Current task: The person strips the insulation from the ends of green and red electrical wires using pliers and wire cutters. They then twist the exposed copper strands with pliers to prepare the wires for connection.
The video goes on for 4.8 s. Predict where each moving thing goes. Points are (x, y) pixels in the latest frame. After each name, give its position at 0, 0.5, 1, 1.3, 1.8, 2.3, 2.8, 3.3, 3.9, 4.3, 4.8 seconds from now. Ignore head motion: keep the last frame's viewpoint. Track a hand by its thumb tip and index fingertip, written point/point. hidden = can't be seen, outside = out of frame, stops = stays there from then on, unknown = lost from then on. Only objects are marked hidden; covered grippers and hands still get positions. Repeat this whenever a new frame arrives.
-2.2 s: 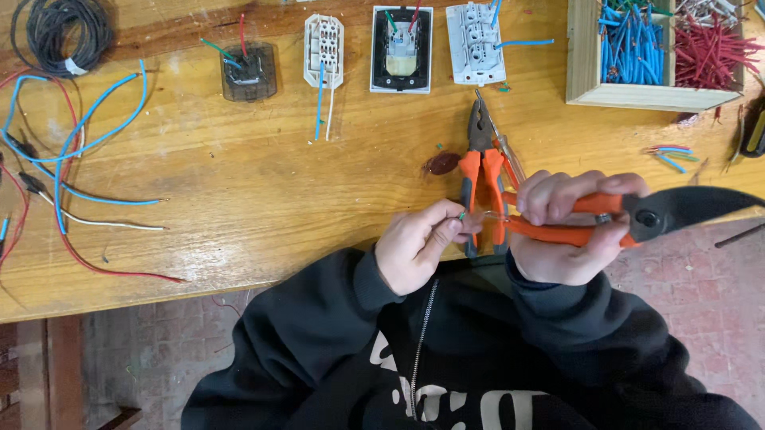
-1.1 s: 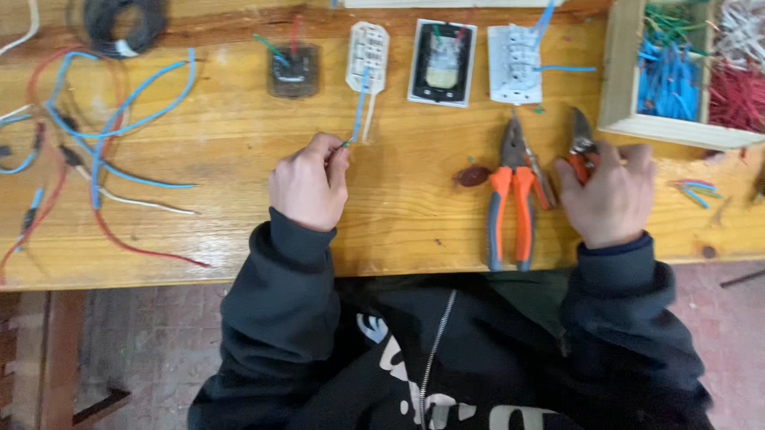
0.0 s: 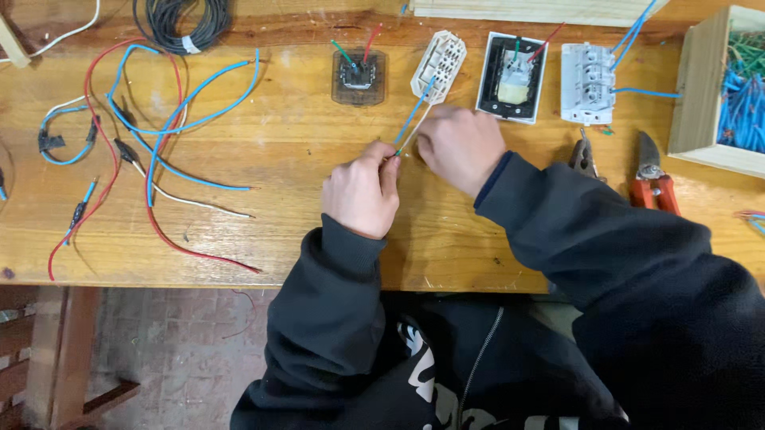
orange and grey pliers: (583, 161) (583, 161) (583, 161) (589, 199) (583, 212) (625, 227) (653, 244) (632, 248) (632, 246) (636, 242) (637, 237)
short green wire: (396, 155) (483, 174) (544, 190) (542, 198) (542, 187) (539, 195) (555, 235) (547, 238) (547, 232) (539, 229) (547, 224)
left hand: (392, 161)/(392, 160) (478, 182)/(481, 176) (537, 195)/(547, 190) (543, 202)/(548, 198) (541, 190)/(548, 185) (537, 194)/(544, 195) (547, 236)/(553, 231) (544, 239)/(540, 241) (540, 221)/(545, 231) (530, 223)/(534, 224) (543, 221)/(542, 227)
right hand: (420, 138)/(430, 144) (601, 131)/(600, 138) (624, 175)/(626, 170) (550, 232)/(591, 190) (562, 247)/(585, 192) (583, 244)/(589, 218) (668, 239)/(639, 205) (639, 244)/(619, 213) (659, 229)/(625, 214) (669, 219)/(635, 211) (667, 225)/(633, 207)

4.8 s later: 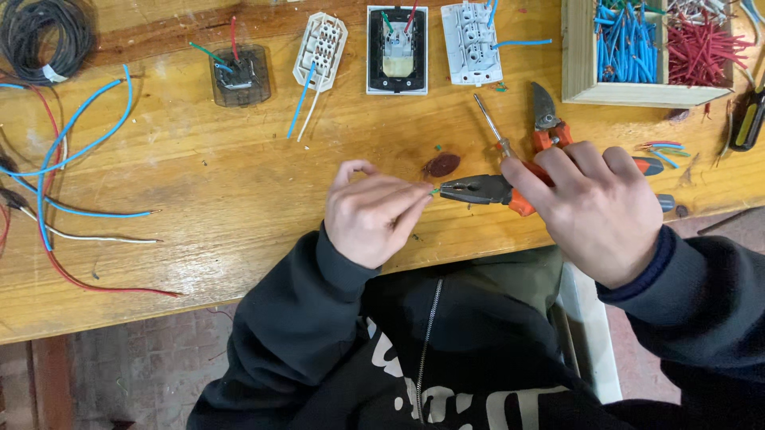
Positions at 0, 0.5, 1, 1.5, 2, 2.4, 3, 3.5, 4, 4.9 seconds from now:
right hand: (547, 172)/(512, 160) (522, 179)/(514, 164) (539, 163)/(510, 144) (543, 162)/(507, 151) (538, 167)/(508, 162) (527, 182)/(505, 162) (545, 169)/(504, 146) (523, 178)/(505, 160) (537, 176)/(509, 165) (531, 179)/(504, 160)

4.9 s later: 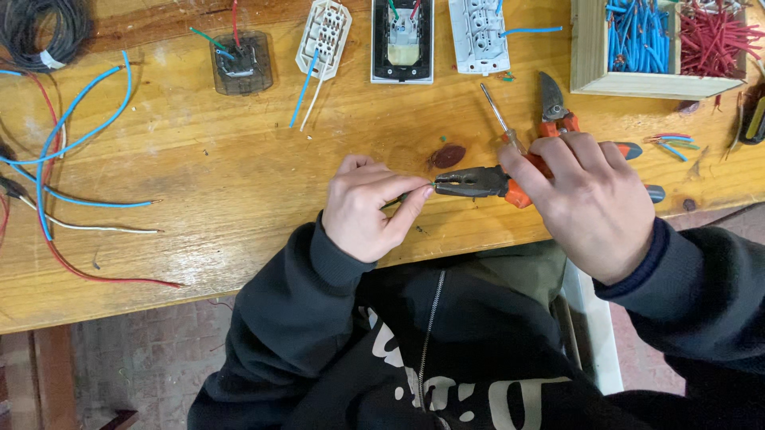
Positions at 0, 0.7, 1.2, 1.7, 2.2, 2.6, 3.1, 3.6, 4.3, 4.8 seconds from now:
orange and grey pliers: (508, 183) (507, 186) (507, 191) (513, 187) (518, 185) (507, 187) (508, 192) (529, 183) (475, 161) (465, 136)
short green wire: (428, 186) (428, 187) (432, 192) (433, 186) (430, 186) (429, 186) (425, 183) (420, 178) (409, 165) (395, 182)
left hand: (429, 187)/(427, 190) (429, 178)/(427, 182) (432, 194)/(430, 193) (431, 190)/(431, 182) (428, 189)/(431, 183) (427, 187)/(428, 182) (413, 169)/(430, 176) (421, 170)/(420, 176) (408, 159)/(420, 159) (380, 146)/(396, 149)
right hand: (537, 171)/(510, 151) (529, 172)/(509, 157) (543, 160)/(518, 162) (543, 165)/(519, 156) (551, 169)/(522, 150) (525, 175)/(521, 158) (536, 189)/(512, 167) (533, 196)/(523, 158) (462, 182)/(486, 138) (420, 191)/(410, 189)

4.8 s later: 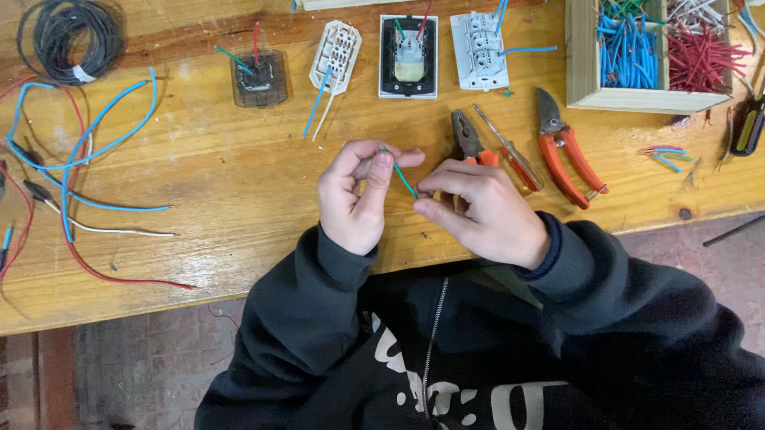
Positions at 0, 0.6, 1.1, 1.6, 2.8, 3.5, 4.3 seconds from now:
short green wire: (402, 177) (351, 185) (221, 162) (175, 161) (154, 141) stops
long red wire: (82, 136) (82, 136) (82, 136) (82, 136) (82, 136) outside outside
left hand: (386, 153)/(401, 157) (330, 157)/(346, 161) (193, 176)/(190, 172) (160, 225)/(175, 249) (81, 281)/(81, 281) (14, 327)/(0, 335) outside
right hand: (423, 196)/(414, 194) (370, 198)/(360, 199) (250, 170)/(249, 168) (191, 163)/(203, 159) (124, 243)/(145, 229) (121, 292)/(136, 273) (177, 246)/(190, 235)

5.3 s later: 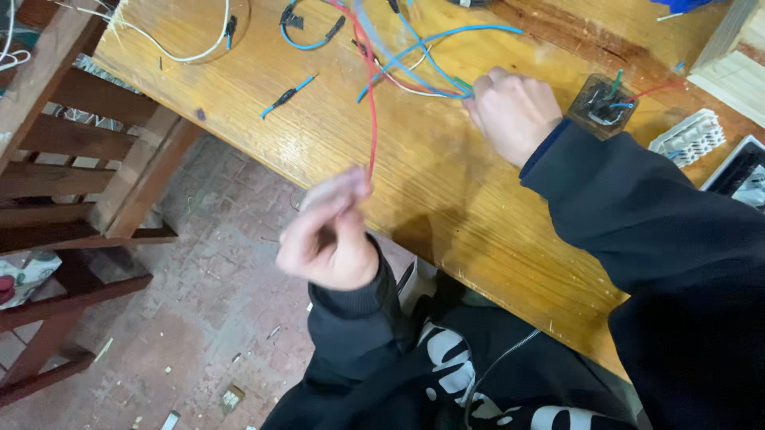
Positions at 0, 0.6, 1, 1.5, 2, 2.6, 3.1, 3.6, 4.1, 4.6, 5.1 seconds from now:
orange and grey pliers: hidden hidden hidden hidden (739, 337) (739, 337) (739, 339) outside (759, 395) (731, 371) (745, 378)
long red wire: (365, 48) (267, 98) (281, 126) (308, 128) (338, 147) (380, 154) (395, 146) (393, 158) (411, 160) (425, 164) (424, 160)
left hand: (350, 200)/(349, 202) (540, 220)/(532, 213) (551, 210)/(567, 201) (557, 231)/(559, 232) (627, 268)/(634, 260) (666, 290)/(669, 281) (685, 308)/(693, 300) (707, 311)/(717, 308) (728, 325)/(737, 320) (738, 350)/(736, 348) (726, 340)/(732, 340)
right hand: (468, 102)/(488, 100) (542, 119)/(557, 124) (553, 136)/(579, 151) (570, 226)/(568, 222) (645, 282)/(650, 279) (753, 367)/outside (685, 359)/(724, 366) outside (722, 415)/(709, 412) (702, 381)/(717, 389) (721, 384)/(734, 401)

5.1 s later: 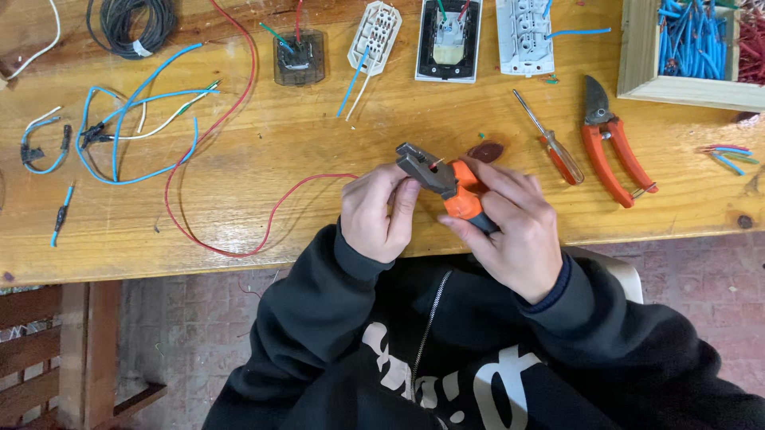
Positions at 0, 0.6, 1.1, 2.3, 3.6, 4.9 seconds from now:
orange and grey pliers: (461, 193) (465, 194) (464, 189) (468, 189) (484, 187) (472, 179)
left hand: (409, 176)/(419, 173) (417, 172)/(425, 176) (417, 172)/(419, 177) (419, 173)/(429, 180) (412, 179)/(429, 185) (409, 156)/(413, 167)
right hand: (446, 212)/(480, 217) (458, 215)/(464, 183) (457, 208)/(459, 188) (458, 209)/(468, 194) (466, 209)/(464, 202) (466, 204)/(475, 185)

